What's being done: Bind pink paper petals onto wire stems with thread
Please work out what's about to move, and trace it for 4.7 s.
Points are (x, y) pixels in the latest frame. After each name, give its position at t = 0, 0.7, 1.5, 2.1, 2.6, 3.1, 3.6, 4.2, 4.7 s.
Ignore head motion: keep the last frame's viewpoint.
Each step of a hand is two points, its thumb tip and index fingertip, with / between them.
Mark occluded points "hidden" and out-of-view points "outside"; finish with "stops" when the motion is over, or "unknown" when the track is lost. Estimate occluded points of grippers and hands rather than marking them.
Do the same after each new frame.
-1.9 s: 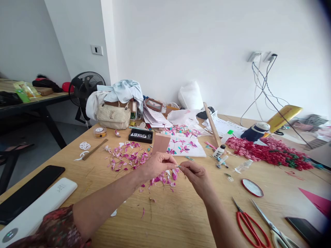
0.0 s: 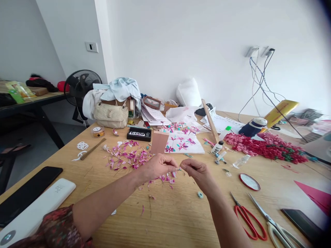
thin wire stem with small paper petal: (179, 167) (179, 171) (172, 158) (170, 158) (171, 161) (168, 162) (174, 166) (169, 164) (163, 161)
left hand: (178, 169)/(179, 172) (179, 172)/(178, 175) (172, 158)/(172, 161) (168, 158)/(170, 161) (170, 166)/(170, 169) (168, 159)/(169, 161) (172, 169)/(174, 172) (171, 162)/(170, 162) (162, 158)/(161, 159)
right hand: (180, 165)/(180, 171) (179, 166)/(181, 173) (173, 158)/(173, 160) (171, 158)/(171, 162) (174, 162)/(172, 167) (171, 167)/(168, 172) (176, 165)/(175, 169) (171, 169)/(172, 174) (176, 176)/(176, 181)

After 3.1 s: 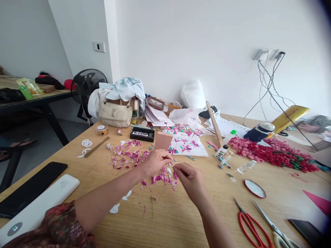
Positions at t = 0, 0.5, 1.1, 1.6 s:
thin wire stem with small paper petal: (172, 163) (178, 168) (173, 166) (168, 162)
left hand: (172, 161)/(173, 163) (176, 171)/(178, 174) (176, 164)/(175, 164) (166, 159)/(165, 160)
right hand: (175, 169)/(172, 174) (180, 167)/(179, 172) (175, 171)/(175, 176) (179, 178)/(179, 183)

